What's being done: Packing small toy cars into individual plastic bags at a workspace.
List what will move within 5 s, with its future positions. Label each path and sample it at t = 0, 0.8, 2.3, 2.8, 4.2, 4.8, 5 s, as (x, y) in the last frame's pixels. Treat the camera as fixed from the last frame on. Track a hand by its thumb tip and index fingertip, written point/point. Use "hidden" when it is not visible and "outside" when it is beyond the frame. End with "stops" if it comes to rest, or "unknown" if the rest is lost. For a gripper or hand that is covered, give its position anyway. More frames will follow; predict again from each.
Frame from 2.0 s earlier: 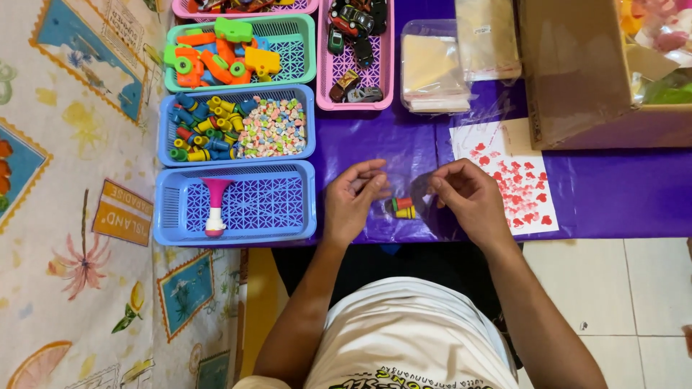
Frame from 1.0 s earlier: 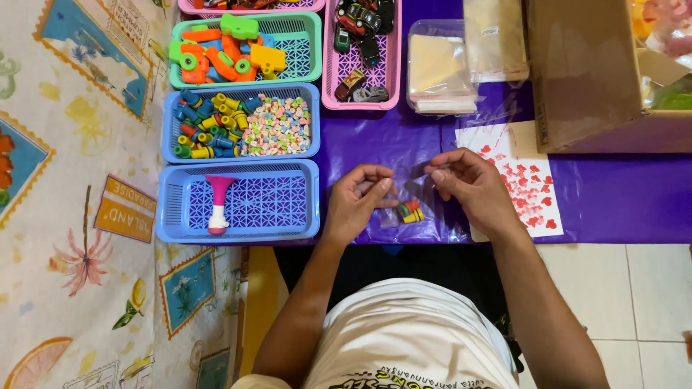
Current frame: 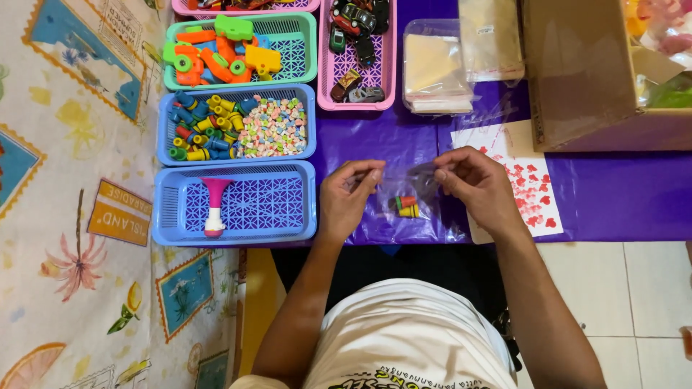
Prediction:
left hand: (379, 172)/(381, 162) (375, 170)/(385, 166) (381, 170)/(382, 162) (383, 171)/(381, 159) (383, 170)/(383, 154) (412, 185)/(404, 153) (411, 185)/(400, 153)
right hand: (436, 174)/(437, 160) (438, 176)/(429, 171) (442, 174)/(430, 170) (445, 170)/(429, 167) (430, 179)/(433, 153) (418, 189)/(422, 160) (419, 188)/(422, 166)

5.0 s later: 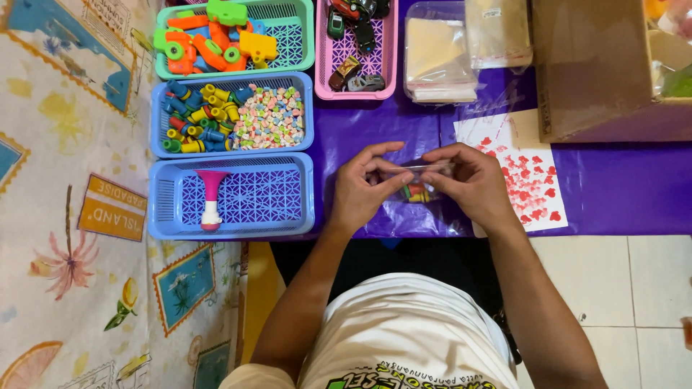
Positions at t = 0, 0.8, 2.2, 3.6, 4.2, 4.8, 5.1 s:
clear plastic bag with colorful pegs: (416, 187) (416, 189) (411, 189) (403, 164) (402, 176) (403, 174) (393, 174)
left hand: (413, 178)/(402, 144) (407, 179)/(395, 141) (394, 172)/(381, 138) (396, 155)/(389, 132) (395, 166)/(383, 141) (394, 166)/(381, 140) (384, 164)/(370, 139)
right hand: (421, 181)/(425, 157) (440, 174)/(440, 150) (424, 180)/(429, 155) (411, 162)/(410, 137) (406, 170)/(405, 147) (415, 176)/(418, 148) (409, 171)/(410, 149)

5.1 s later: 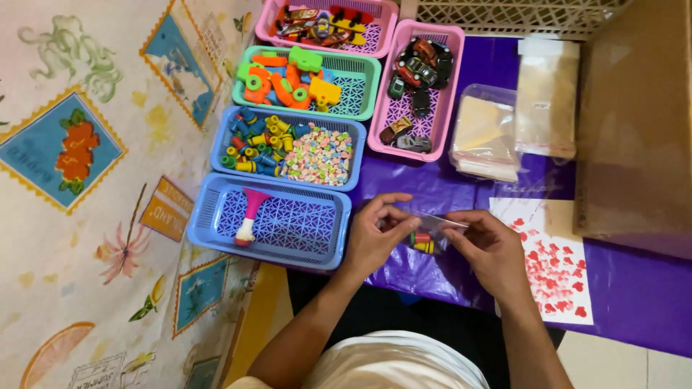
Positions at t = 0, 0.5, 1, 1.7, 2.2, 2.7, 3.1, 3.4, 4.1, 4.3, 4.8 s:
clear plastic bag with colorful pegs: (427, 234) (419, 234) (398, 245) (326, 232) (304, 218) (290, 225) (291, 224) (293, 225) (294, 222) (296, 222) (289, 222)
left hand: (422, 224)/(413, 198) (412, 225)/(402, 203) (385, 230)/(381, 211) (292, 218)/(284, 197) (266, 206)/(256, 184) (254, 213)/(236, 187) (258, 214)/(238, 185) (258, 213)/(238, 183) (258, 212)/(239, 183) (258, 213)/(240, 184) (251, 212)/(232, 183)
right hand: (443, 235)/(448, 214) (443, 230)/(450, 216) (425, 230)/(427, 216) (343, 205)/(343, 187) (322, 195)/(321, 176) (292, 210)/(288, 186) (298, 202)/(296, 185) (302, 205)/(301, 197) (305, 198)/(306, 199) (310, 198)/(313, 198) (307, 191)/(305, 198)

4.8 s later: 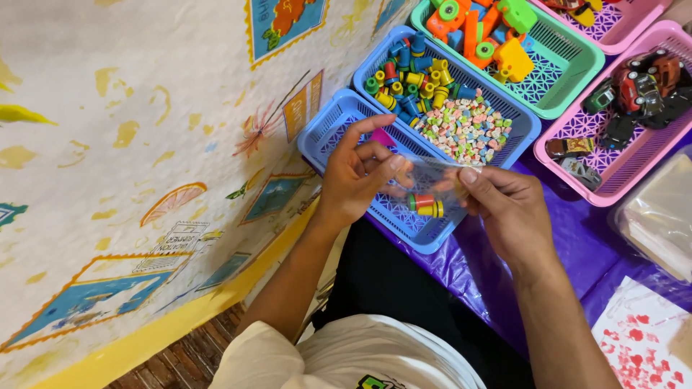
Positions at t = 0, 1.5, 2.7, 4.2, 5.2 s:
clear plastic bag with colorful pegs: (428, 191) (468, 228) (583, 344) hidden hidden
left hand: (402, 162)/(393, 118) (463, 199)/(456, 138) (586, 301)/(596, 259) (560, 279)/(581, 245) (665, 227)/(642, 224)
right hand: (464, 170)/(454, 174) (509, 218)/(500, 213) (612, 356)/(604, 342) outside outside/(684, 240)

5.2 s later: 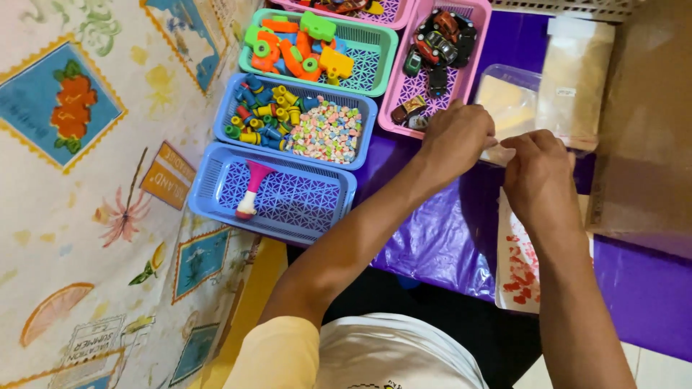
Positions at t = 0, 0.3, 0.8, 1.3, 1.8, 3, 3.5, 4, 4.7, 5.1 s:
empty clear plastic bag: hidden hidden hidden (514, 128) (442, 197) (426, 202) (433, 209) (426, 215) (417, 195) (419, 196)
left hand: (493, 139)/(477, 144) (489, 128)/(482, 129) (486, 132)/(474, 142) (503, 159)/(508, 126) (430, 198)/(430, 185) (435, 213)/(432, 191) (430, 217)/(429, 210) (436, 232)/(430, 212) (415, 207)/(413, 205) (417, 207)/(414, 204)
right hand: (520, 155)/(502, 143) (509, 148)/(504, 136) (519, 140)/(517, 135) (537, 138)/(530, 133) (457, 199)/(459, 183) (443, 221)/(442, 222) (444, 231)/(441, 229) (444, 232)/(439, 217) (422, 237)/(417, 223) (424, 238)/(418, 218)

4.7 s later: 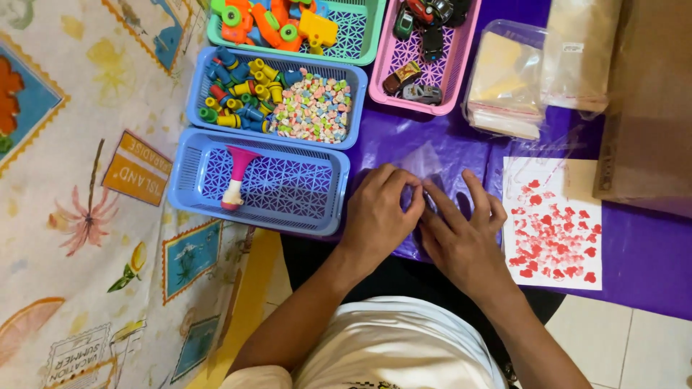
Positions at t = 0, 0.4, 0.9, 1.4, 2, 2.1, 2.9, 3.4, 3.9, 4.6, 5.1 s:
empty clear plastic bag: (417, 173) (419, 174) (419, 175) (413, 178) (414, 171) (411, 170) (389, 171) (397, 169) stops
black and green toy car: (438, 6) (438, 6) (438, 6) (438, 6) (438, 6) (438, 6) (438, 6) (438, 6) (443, 2) (445, 175) (441, 238)
left hand: (416, 187)/(413, 185) (418, 187)/(415, 184) (413, 182)/(408, 181) (416, 187)/(413, 187) (426, 191)/(413, 181) (429, 191)/(413, 180) (299, 150)/(306, 136) (357, 128)/(361, 109) (389, 103)/(390, 103) (428, 191)/(433, 145) (427, 234)/(433, 224)
right hand: (424, 218)/(418, 203) (427, 219)/(419, 199) (435, 225)/(419, 207) (435, 228)/(416, 212) (470, 208)/(458, 196) (465, 205)/(453, 196) (421, 172)/(401, 171) (439, 112)/(426, 98) (438, 9)/outside (471, 168)/(443, 153) (468, 256)/(461, 227)

